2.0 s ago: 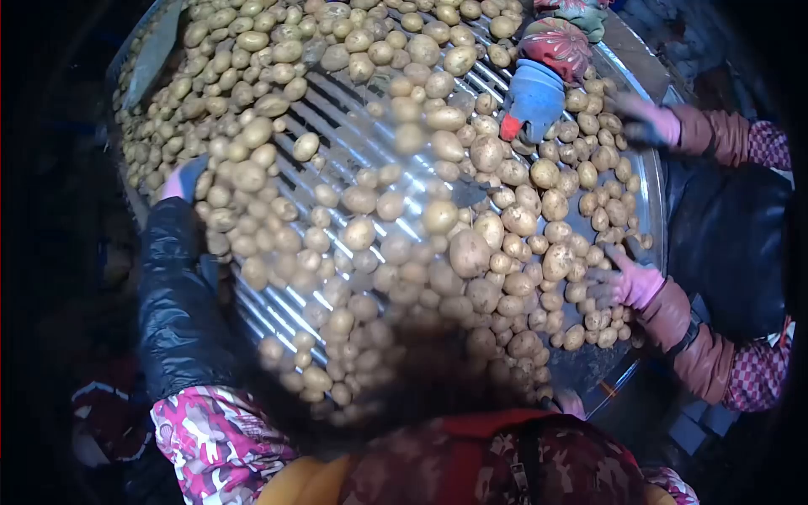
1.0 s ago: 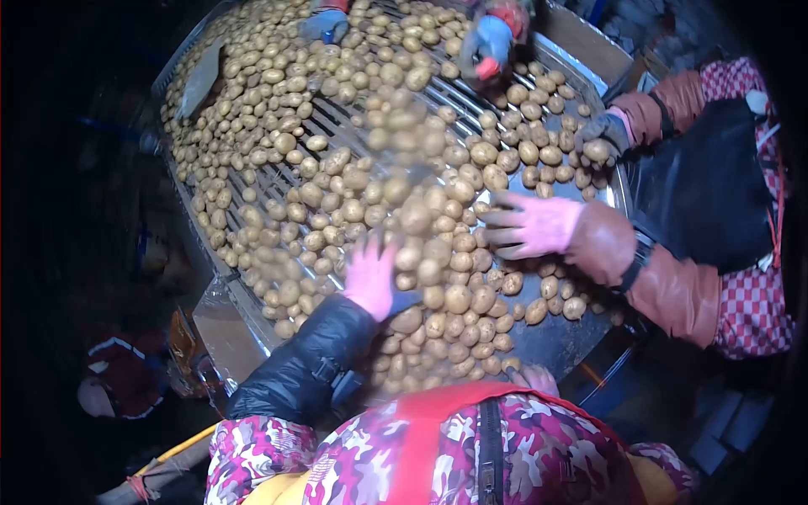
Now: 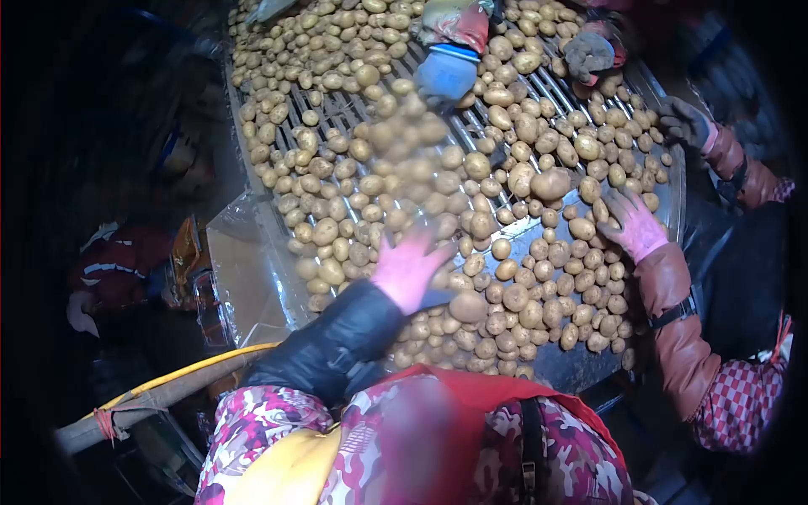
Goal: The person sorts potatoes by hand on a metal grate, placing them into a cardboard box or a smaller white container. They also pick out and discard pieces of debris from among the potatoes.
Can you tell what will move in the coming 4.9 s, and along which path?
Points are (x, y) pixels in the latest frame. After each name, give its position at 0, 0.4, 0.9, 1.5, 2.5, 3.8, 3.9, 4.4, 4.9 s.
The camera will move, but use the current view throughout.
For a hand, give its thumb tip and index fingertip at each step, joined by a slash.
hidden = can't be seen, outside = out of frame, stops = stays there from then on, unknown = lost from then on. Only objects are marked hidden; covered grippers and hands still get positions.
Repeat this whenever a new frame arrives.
left hand: (448, 293)/(455, 249) (344, 135)/(336, 117) (337, 119)/(325, 86) (367, 126)/(370, 114) (498, 153)/(505, 142) (404, 196)/(411, 200) (380, 204)/(389, 211) (370, 355)/(376, 353) (262, 362)/(268, 362)
right hand: (614, 231)/(604, 225) (601, 238)/(590, 214) (605, 232)/(598, 210) (605, 235)/(598, 211) (574, 226)/(561, 213) (631, 267)/(621, 252) (636, 268)/(627, 255) (608, 299)/(601, 302) (643, 248)/(625, 214)

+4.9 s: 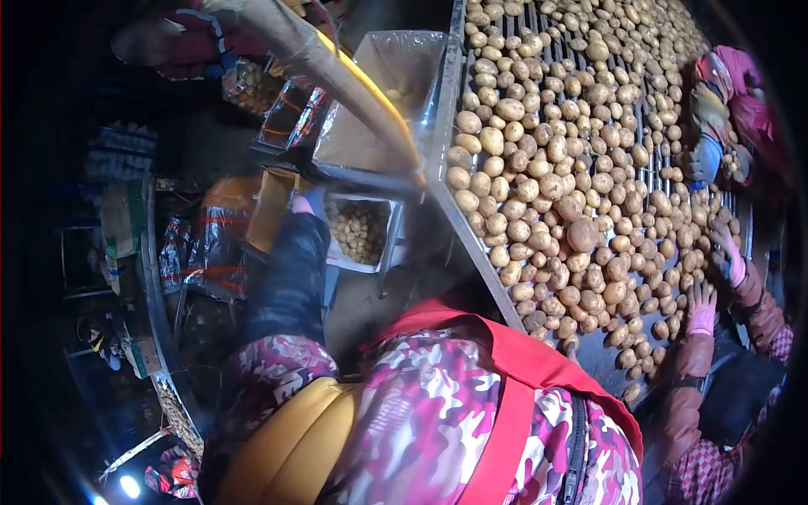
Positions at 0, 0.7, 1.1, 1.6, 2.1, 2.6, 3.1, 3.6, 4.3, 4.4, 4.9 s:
left hand: (325, 182)/(331, 186) (290, 143)/(280, 148) (427, 223)/(441, 201) (496, 177)/(500, 146) (493, 171)/(499, 142) (498, 167)/(501, 139) (498, 168)/(502, 141) (497, 164)/(500, 137) (490, 169)/(493, 141) stops
right hand: (684, 317)/(689, 283) (536, 367)/(567, 343) (534, 361)/(558, 344) (571, 350)/(587, 332) (525, 181)/(517, 145) (634, 187)/(656, 174) (550, 242)/(562, 210) (550, 147)/(553, 139) (506, 94)/(504, 86) (496, 94)/(497, 90) (504, 85)/(495, 69)

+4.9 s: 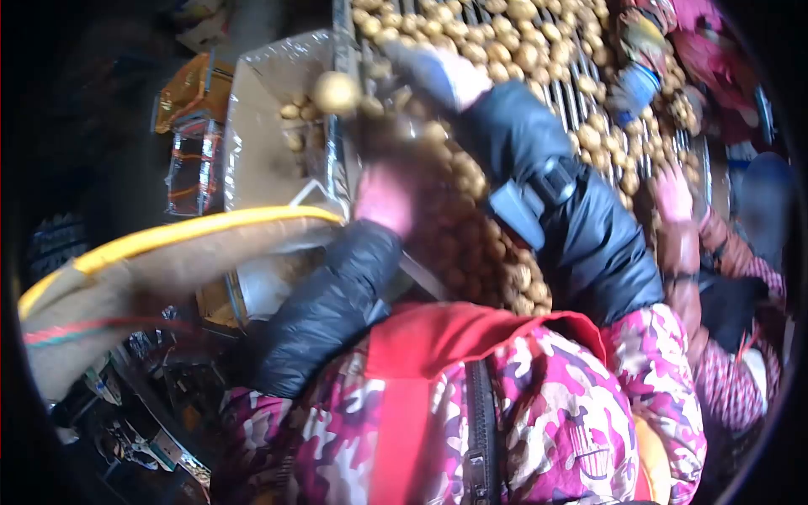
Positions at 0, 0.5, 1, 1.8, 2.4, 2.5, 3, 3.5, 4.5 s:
large round brownish potato: hidden (497, 193) (401, 254) hidden hidden hidden hidden hidden hidden
small tan potato: hidden hidden hidden (493, 257) (372, 280) (333, 287) hidden hidden hidden
left hand: (423, 199)/(420, 159) (426, 192)/(422, 160) (404, 274)/(401, 236) (350, 267)/(376, 252) (382, 285)/(388, 253) (342, 297)/(344, 262) (282, 257)/(280, 244) (433, 201)/(430, 163) (439, 198)/(442, 165)
right hand: (417, 95)/(401, 73) (495, 206)/(507, 180) (444, 241)/(429, 226) (502, 243)/(485, 242) (510, 239)/(482, 243) (513, 249)/(488, 252) (500, 290)/(496, 275) (577, 209)/(581, 187) (541, 176)/(567, 138)

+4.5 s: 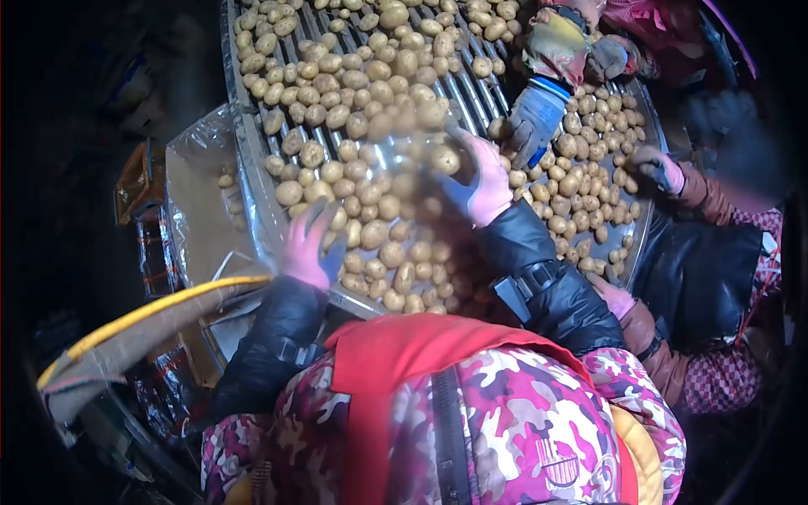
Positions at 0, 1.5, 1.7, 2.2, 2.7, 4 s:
left hand: (344, 232)/(334, 201) (288, 316)/(282, 298) (354, 242)/(357, 216) (324, 87)/(290, 62) (481, 115)/(471, 71) (252, 40)/(239, 39)
right hand: (436, 177)/(449, 129) (401, 283)/(386, 259) (424, 241)/(404, 210) (496, 219)/(497, 181) (489, 187)/(497, 153) (484, 186)/(498, 155)

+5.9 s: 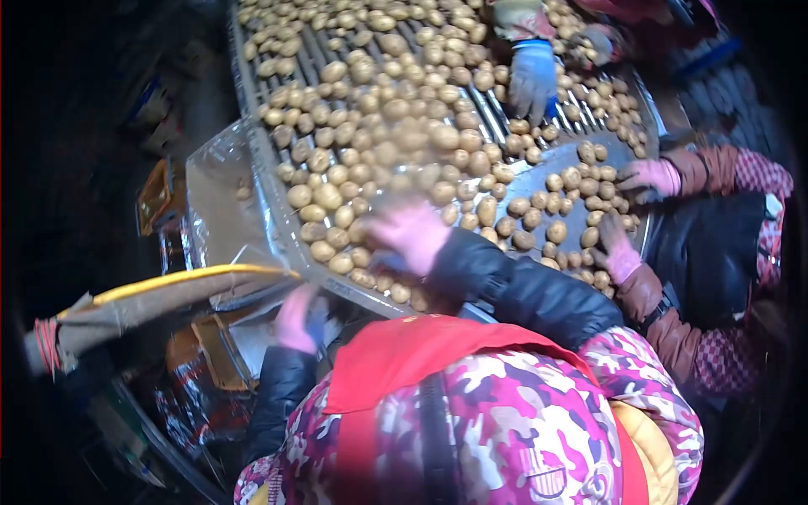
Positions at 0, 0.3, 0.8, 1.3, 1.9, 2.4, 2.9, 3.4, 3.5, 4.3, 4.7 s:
handful of small potatoes: hidden hidden hidden hidden hidden hidden (339, 281) (361, 282) (380, 283) (397, 268) (392, 277)
left hand: (314, 304)/(307, 284) (346, 214)/(325, 182) (398, 270)/(390, 225) (391, 238)/(383, 202) (479, 211)/(481, 198) (350, 256)/(358, 232) (333, 260)/(351, 255) (363, 262)/(383, 261) (381, 270)/(402, 263) (396, 252)/(415, 255) (393, 255)/(413, 254)
right hand: (389, 240)/(380, 210) (431, 165)/(423, 138) (473, 230)/(487, 202) (525, 283)/(546, 257) (493, 365)/(499, 343) (522, 248)/(535, 224) (481, 286)/(476, 256) (468, 276)/(461, 257) (467, 272)/(463, 259) (411, 163)/(406, 149) (405, 178)/(404, 160)

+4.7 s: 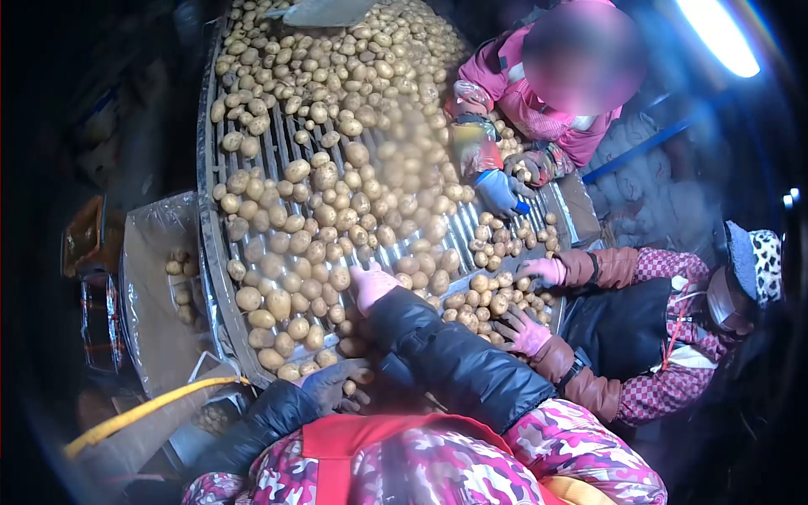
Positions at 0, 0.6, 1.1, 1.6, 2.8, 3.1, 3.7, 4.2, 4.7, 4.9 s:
handful of small potatoes: (350, 388) (356, 377) (345, 372) (348, 380) (346, 390) (355, 385) (333, 362) (331, 380) stops
left hand: (352, 369)/(366, 366) (351, 356)/(368, 358) (332, 350)/(356, 351) (347, 372)/(360, 359) (347, 364)/(349, 373) (349, 358)/(365, 371) (325, 340)/(343, 333) (326, 356)/(342, 353) (330, 355)/(350, 359) (333, 351)/(354, 361)
right hand: (360, 294)/(357, 276) (370, 323)/(364, 310) (369, 360)/(362, 328) (364, 248)/(363, 230) (362, 371)/(356, 345) (367, 351)/(363, 334) (378, 362)/(367, 343) (360, 252)/(358, 224) (356, 304)/(339, 287) (323, 208)/(322, 202)

